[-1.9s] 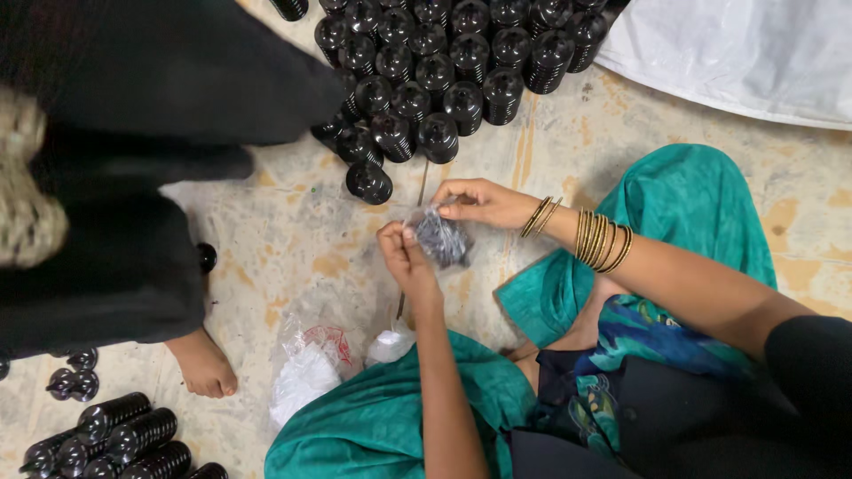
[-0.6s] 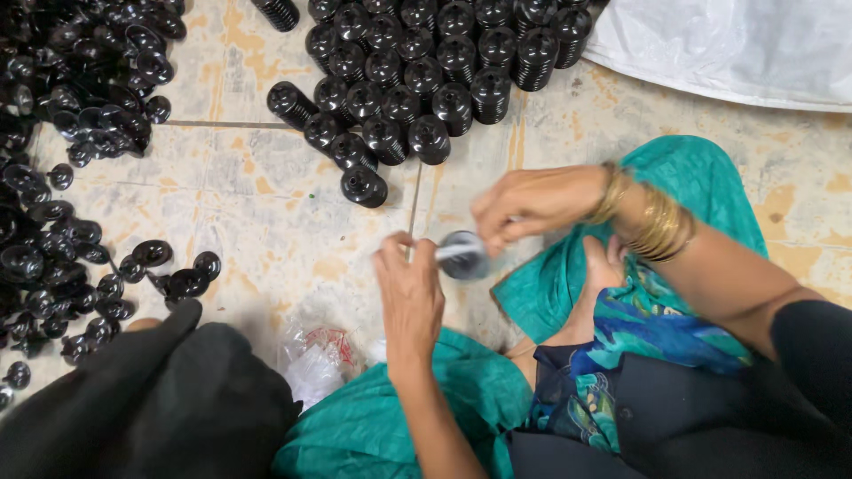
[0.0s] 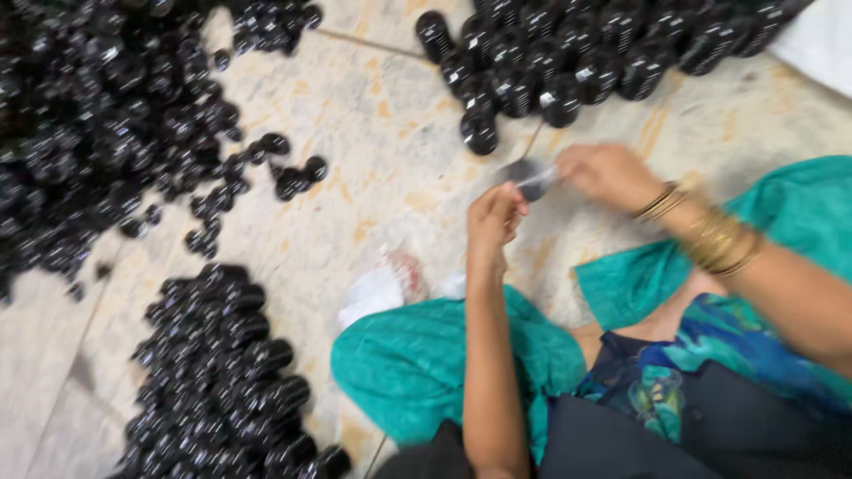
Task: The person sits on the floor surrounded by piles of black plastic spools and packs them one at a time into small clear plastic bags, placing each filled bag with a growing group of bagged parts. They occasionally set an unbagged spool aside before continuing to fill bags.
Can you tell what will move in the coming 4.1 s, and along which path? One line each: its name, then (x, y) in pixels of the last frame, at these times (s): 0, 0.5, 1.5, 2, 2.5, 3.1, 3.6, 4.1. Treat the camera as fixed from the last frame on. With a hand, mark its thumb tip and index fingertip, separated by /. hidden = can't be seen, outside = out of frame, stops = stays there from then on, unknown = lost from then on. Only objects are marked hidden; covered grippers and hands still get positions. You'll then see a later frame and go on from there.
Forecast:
black spool stack in clear bag: (527, 181) (550, 240) (540, 220) (556, 214) (515, 199) (520, 200) (548, 237) (547, 245)
left hand: (506, 190)/(518, 203) (525, 219)/(532, 219) (515, 207)/(517, 207) (507, 205)/(513, 211) (472, 205)/(475, 201) (483, 205)/(490, 203) (516, 211)/(523, 210) (517, 214)/(522, 215)
right hand: (565, 167)/(559, 164) (539, 208)/(540, 205) (547, 205)/(549, 202) (569, 199)/(547, 186) (538, 230)/(533, 235) (535, 219)/(543, 211) (537, 203)/(530, 194) (533, 207)/(531, 201)

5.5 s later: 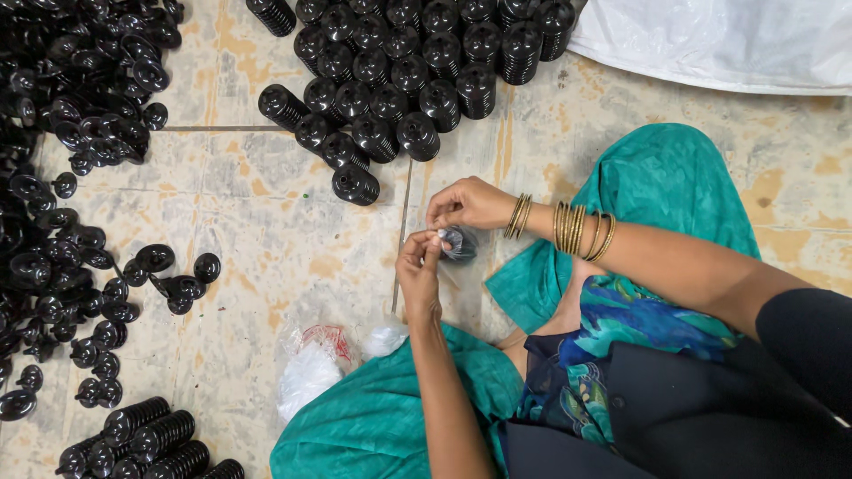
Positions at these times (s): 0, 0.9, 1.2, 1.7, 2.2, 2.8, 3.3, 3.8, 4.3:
black spool stack in clear bag: (458, 245) (458, 249) (453, 254) (457, 260) (432, 233) (432, 235) (425, 243) (443, 251) (449, 249)
left hand: (437, 237)/(434, 231) (432, 238)/(430, 236) (437, 241)/(434, 244) (440, 242)/(434, 245) (425, 241)/(420, 246) (422, 239)/(416, 240) (409, 253)/(408, 257) (426, 246)/(428, 243) (430, 244)/(430, 241)
right hand: (437, 226)/(433, 222) (438, 232)/(436, 228) (438, 233)/(437, 223) (450, 243)/(444, 235) (443, 245)/(442, 233) (444, 227)/(445, 224) (436, 239)/(433, 230) (435, 245)/(431, 240) (441, 242)/(423, 229)

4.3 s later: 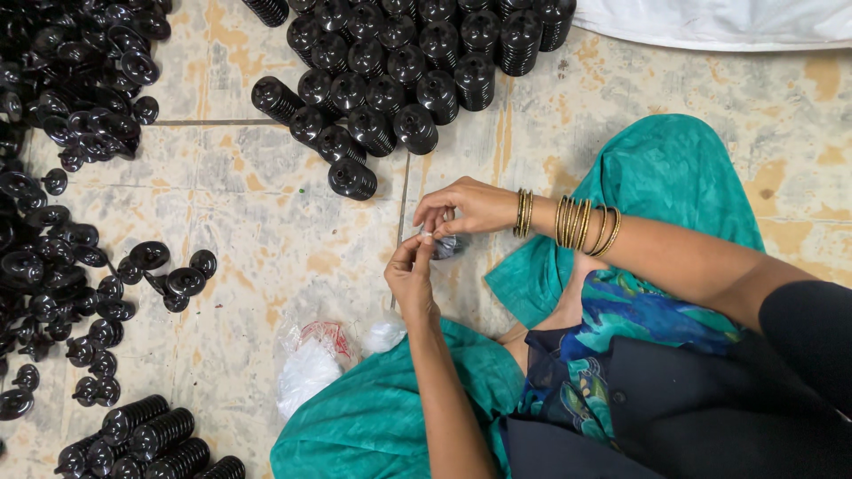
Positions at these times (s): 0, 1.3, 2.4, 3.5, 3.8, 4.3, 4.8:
right hand: (440, 236)/(422, 223) (442, 241)/(439, 232) (442, 239)/(441, 231) (446, 238)/(446, 229) (447, 239)/(450, 229) (459, 211)/(460, 202) (446, 229)/(448, 224)

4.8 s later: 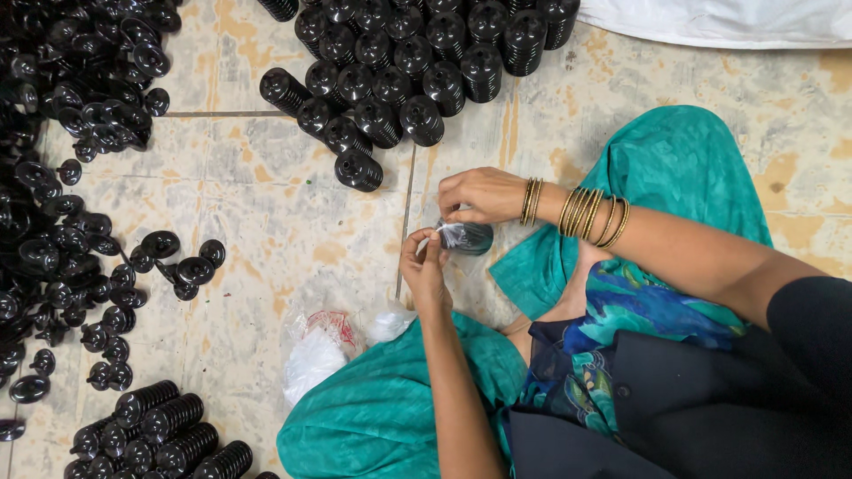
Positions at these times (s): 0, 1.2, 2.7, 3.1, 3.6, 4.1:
bundle of clear plastic bags: (391, 325) (390, 321) (375, 253) (392, 244) (427, 225) (457, 258)
black plastic spool stack: (358, 170) (358, 170) (363, 170) (408, 182) (410, 191) (412, 200)
left hand: (436, 234)/(433, 231) (374, 325)/(374, 316) (358, 253)/(363, 240) (378, 241)/(379, 224) (404, 231)/(418, 217) (414, 224)/(430, 224)
right hand: (452, 221)/(454, 217) (515, 48)/(505, 46) (374, 193)/(345, 172) (421, 203)/(393, 184) (441, 213)/(429, 174) (449, 226)/(444, 211)

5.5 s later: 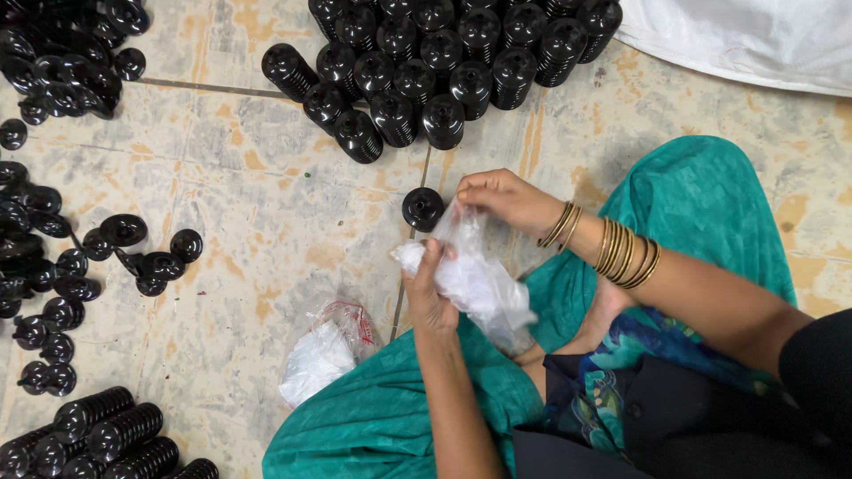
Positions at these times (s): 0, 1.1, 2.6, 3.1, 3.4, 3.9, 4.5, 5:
bundle of clear plastic bags: (473, 285) (446, 262) (463, 256) (482, 259) (480, 260) (481, 251) (479, 259) (481, 258)
black plastic spool stack: (443, 121) (443, 121) (460, 167) (479, 175) stops
small clear plastic bag: (461, 229) (427, 196) (409, 167) stops
left hand: (433, 242)/(432, 242) (406, 223)/(403, 223) (431, 227)/(429, 224) (448, 216)/(447, 218) stops
right hand: (460, 195)/(457, 214) (419, 189)/(413, 185) (463, 184)/(446, 151) (462, 226)/(469, 210) (466, 234)/(468, 213) (470, 195)/(468, 192) (467, 219)/(466, 207) (471, 212)/(467, 206)

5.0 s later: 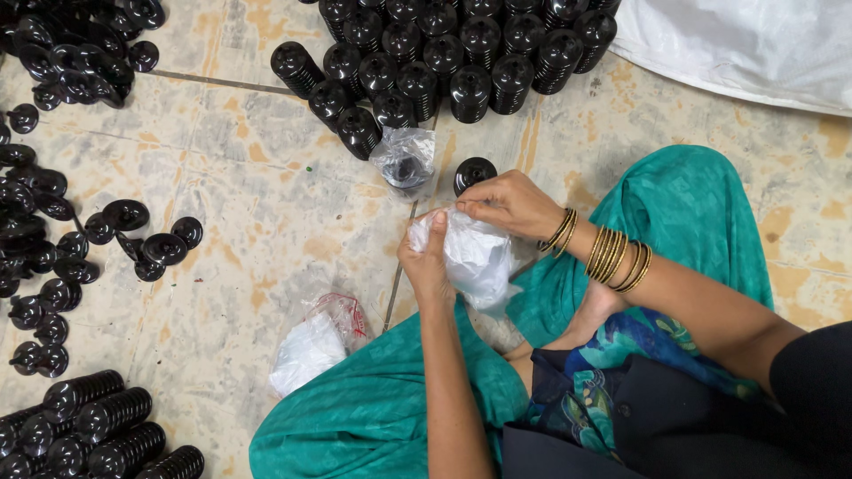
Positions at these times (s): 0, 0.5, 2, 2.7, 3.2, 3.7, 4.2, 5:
black plastic spool stack: (474, 177) (474, 177) (470, 195) (436, 132) (427, 128) stops
black plastic spool stack: (469, 94) (469, 94) (469, 94) (469, 94) (478, 146) (488, 171) stops
small clear plastic bag: hidden hidden (478, 206) (428, 132) stops
left hand: (440, 217)/(439, 218) (440, 216)/(442, 220) (445, 217)/(444, 214) (422, 212)/(435, 218) (446, 215)/(446, 212) (462, 212)/(457, 229) (458, 209)/(455, 219) (458, 206)/(456, 222)
right hand: (464, 211)/(461, 206) (462, 211)/(458, 205) (474, 179)/(476, 173) (464, 143)/(449, 97) (483, 166)/(472, 130) (475, 228)/(475, 212) (479, 201)/(479, 201) (485, 201)/(482, 195)

